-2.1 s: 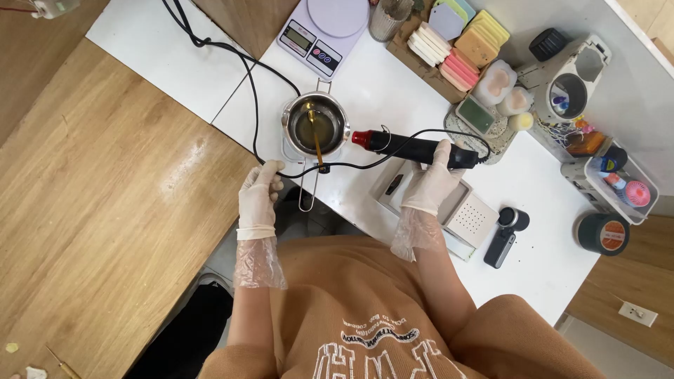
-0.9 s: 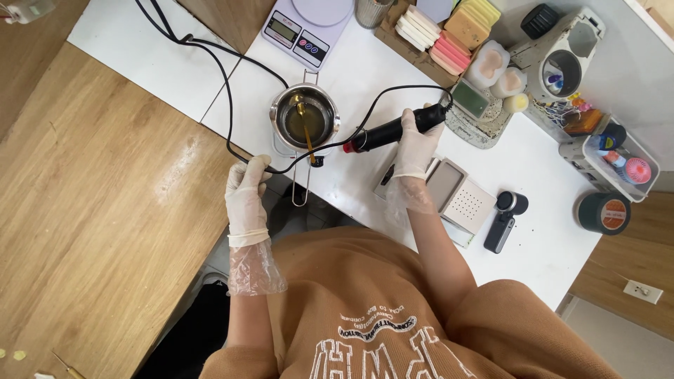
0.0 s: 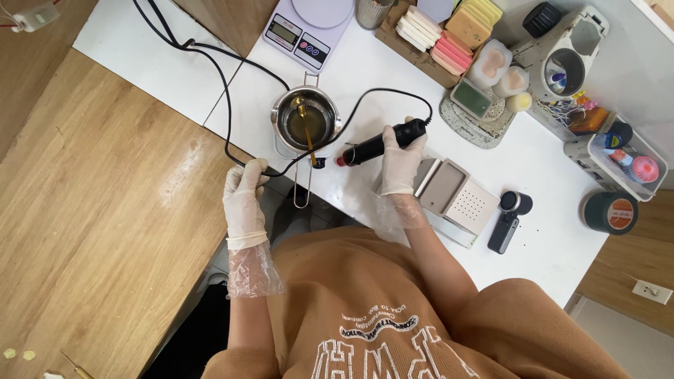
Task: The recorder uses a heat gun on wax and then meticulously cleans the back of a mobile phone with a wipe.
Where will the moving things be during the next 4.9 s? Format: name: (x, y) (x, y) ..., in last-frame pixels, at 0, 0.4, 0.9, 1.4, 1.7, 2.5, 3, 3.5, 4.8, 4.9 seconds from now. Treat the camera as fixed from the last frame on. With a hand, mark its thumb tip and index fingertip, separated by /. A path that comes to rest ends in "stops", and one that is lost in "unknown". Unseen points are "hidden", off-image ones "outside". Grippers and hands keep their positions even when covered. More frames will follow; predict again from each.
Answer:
black heat gun with red nozzle: (382, 143) (371, 167) (356, 179) (361, 179) (362, 183) (390, 167) (394, 167) (407, 165) (394, 145) (393, 146)
left hand: (258, 161)/(256, 169) (255, 164)/(254, 173) (250, 169)/(250, 176) (243, 171)/(245, 174) (228, 179)/(242, 168) (299, 181)/(273, 191) (291, 181)/(295, 191) (227, 197)/(286, 209) (216, 204)/(276, 190) (215, 205)/(274, 189)
right hand: (392, 128)/(410, 120) (381, 159)/(395, 155) (363, 177)/(382, 166) (365, 179)/(386, 166) (368, 182)/(388, 169) (397, 169)/(427, 149) (401, 170)/(434, 149) (427, 170)/(461, 145) (423, 140)/(435, 134) (420, 141)/(435, 135)

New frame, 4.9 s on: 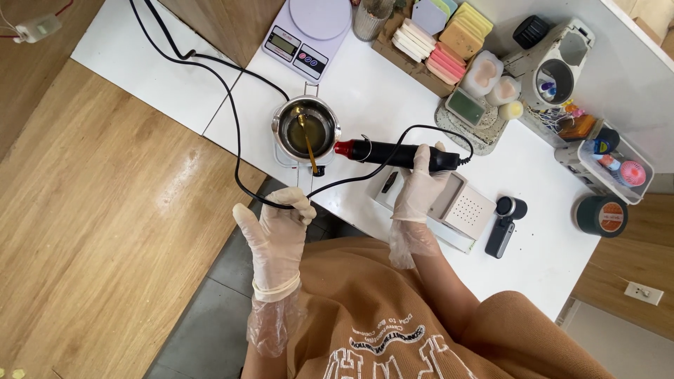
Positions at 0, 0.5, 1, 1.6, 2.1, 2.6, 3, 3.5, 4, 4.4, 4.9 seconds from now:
black heat gun with red nozzle: (397, 155) (393, 166) (390, 167) (399, 152) (397, 147) (395, 155) (398, 149) (398, 151) (385, 156) (353, 165) (276, 209)
left hand: (231, 213)/(287, 197) (219, 216)/(278, 201) (214, 216)/(270, 201) (240, 221)/(301, 203) (245, 224)/(303, 202) (239, 229)/(297, 204) (238, 230)/(297, 205) (233, 231)/(296, 204) (195, 242)/(260, 214) (137, 261)/(204, 221) (96, 255)/(149, 226)
right hand: (424, 149)/(437, 144) (414, 165)/(434, 156) (402, 169)/(429, 156) (425, 150)/(441, 145) (423, 142)/(438, 136) (417, 150)/(434, 140) (420, 145)/(440, 135) (417, 147)/(439, 135) (394, 154)/(429, 135) (352, 170)/(391, 140) (273, 216)/(293, 161)

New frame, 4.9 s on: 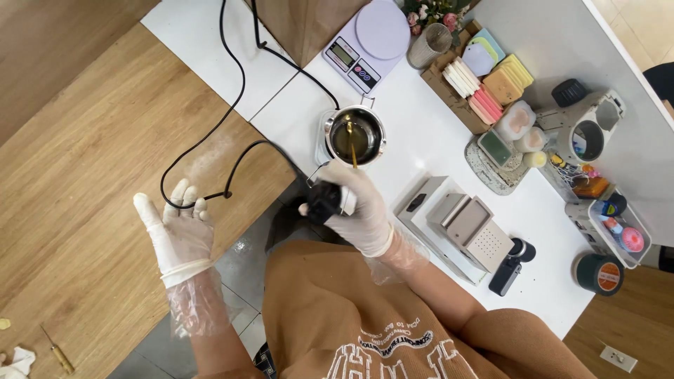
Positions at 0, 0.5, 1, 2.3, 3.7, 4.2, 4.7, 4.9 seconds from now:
black heat gun with red nozzle: (322, 197) (250, 184) (250, 174) (224, 186) stops
steel melting pot with wire handle: (355, 137) (355, 137) (355, 137) (359, 146) (496, 224) (477, 217) (472, 219) (472, 221)
long gold spoon: (352, 143) (352, 143) (352, 143) (352, 143) (481, 220) (466, 224) (462, 225) (461, 227)
left hand: (130, 202)/(183, 187) (136, 174)/(168, 175) (159, 123)/(139, 110) (319, 183)/(333, 209) (414, 257)/(400, 265) (404, 251)/(388, 255) (400, 252)/(382, 252) (397, 254)/(383, 253)
right hand: (311, 204)/(352, 156) (222, 216)/(217, 215) (217, 195)/(214, 191) (415, 266)/(419, 248) (516, 248)/(520, 236) (515, 250)/(505, 237) (513, 254)/(505, 241) (513, 256)/(505, 243)

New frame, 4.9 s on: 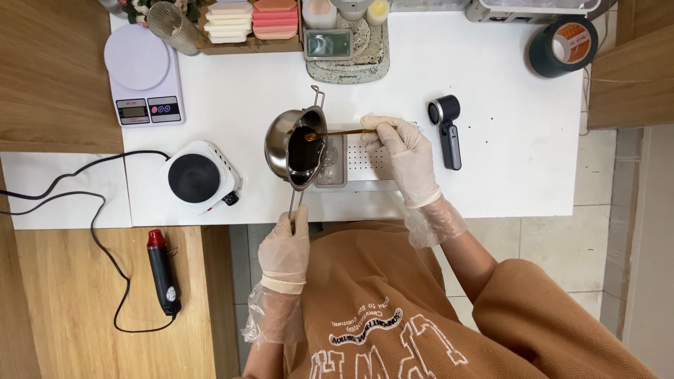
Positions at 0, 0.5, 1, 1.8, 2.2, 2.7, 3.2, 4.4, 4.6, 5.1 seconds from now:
steel melting pot with wire handle: (295, 146) (300, 148) (302, 149) (317, 151) (328, 149) (328, 149) (334, 152) (325, 152) (330, 152) (337, 152)
long gold spoon: (343, 133) (348, 130) (348, 130) (352, 124) (352, 137) (352, 141) (353, 132) (337, 155) (349, 140) (359, 127)
left hand: (303, 213)/(297, 220) (307, 214)/(298, 221) (308, 213)/(300, 221) (313, 212)/(304, 223) (319, 212)/(310, 220) stops
right hand: (381, 126)/(366, 121) (389, 124)/(374, 119) (391, 124)/(376, 120) (378, 129)/(373, 117) (386, 141)/(377, 135) (386, 145)/(377, 140) (386, 143)/(382, 138) (377, 147)/(361, 144) (389, 143)/(376, 138) (390, 140)/(381, 138)

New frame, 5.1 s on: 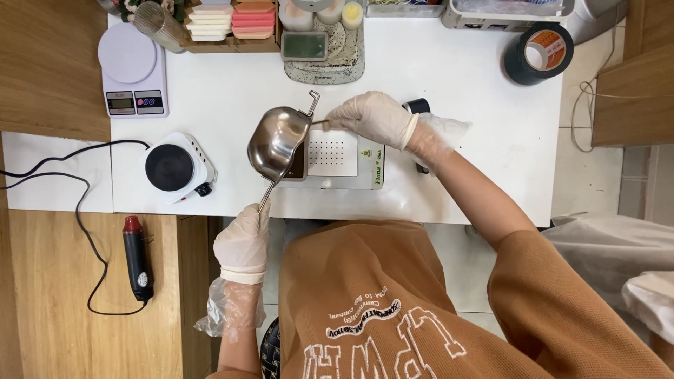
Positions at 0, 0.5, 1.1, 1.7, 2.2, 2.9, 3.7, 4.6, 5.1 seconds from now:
steel melting pot with wire handle: (278, 143) (277, 140) (275, 141) (269, 138) (260, 138) (274, 150) (277, 146) (267, 141) (256, 141)
long gold spoon: (319, 122) (317, 122) (321, 118) (300, 160) (288, 171) (305, 164) (318, 130) (316, 139) (323, 132)
right hand: (336, 133)/(329, 131) (335, 125)/(328, 122) (340, 127)/(334, 127) (310, 160)/(310, 158) (299, 191)/(300, 195) (306, 174)/(320, 179) (329, 145)/(339, 142) (338, 142)/(349, 137) (342, 141)/(358, 136)

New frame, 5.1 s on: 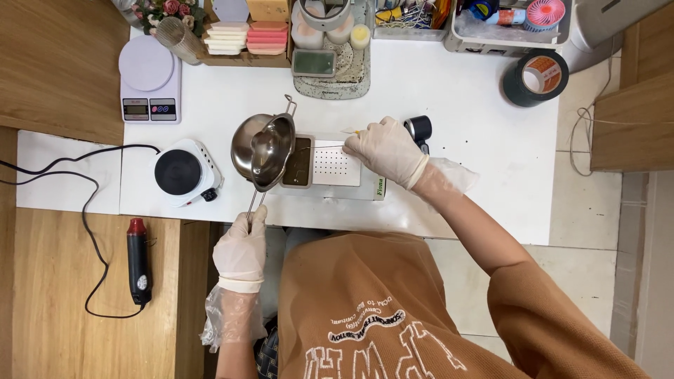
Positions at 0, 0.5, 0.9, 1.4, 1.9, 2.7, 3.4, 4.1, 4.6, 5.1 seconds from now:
steel melting pot with wire handle: (262, 151) (253, 148) (202, 151) (181, 157) (166, 164) (172, 171) (136, 163) stops
long gold spoon: (324, 146) (279, 170) (263, 176) (227, 176) (227, 176) (227, 176) (227, 176) (227, 176) (227, 176) hidden
left hand: (263, 211)/(256, 219) (261, 209)/(267, 225) (220, 213)/(229, 230) (201, 216)/(205, 236) (192, 208)/(200, 224) (204, 210)/(208, 211) (155, 204)/(109, 213) (188, 199)/(157, 185) (174, 199)/(143, 186) (173, 114)/(165, 101)
right hand: (346, 153)/(361, 149) (279, 184)/(276, 164) (275, 190)/(266, 171) (228, 182)/(238, 144) (218, 148)/(192, 147) (307, 113)/(306, 148) (313, 143)/(322, 163) (332, 143)/(339, 167) (330, 99)/(291, 103) (340, 114)/(306, 104)

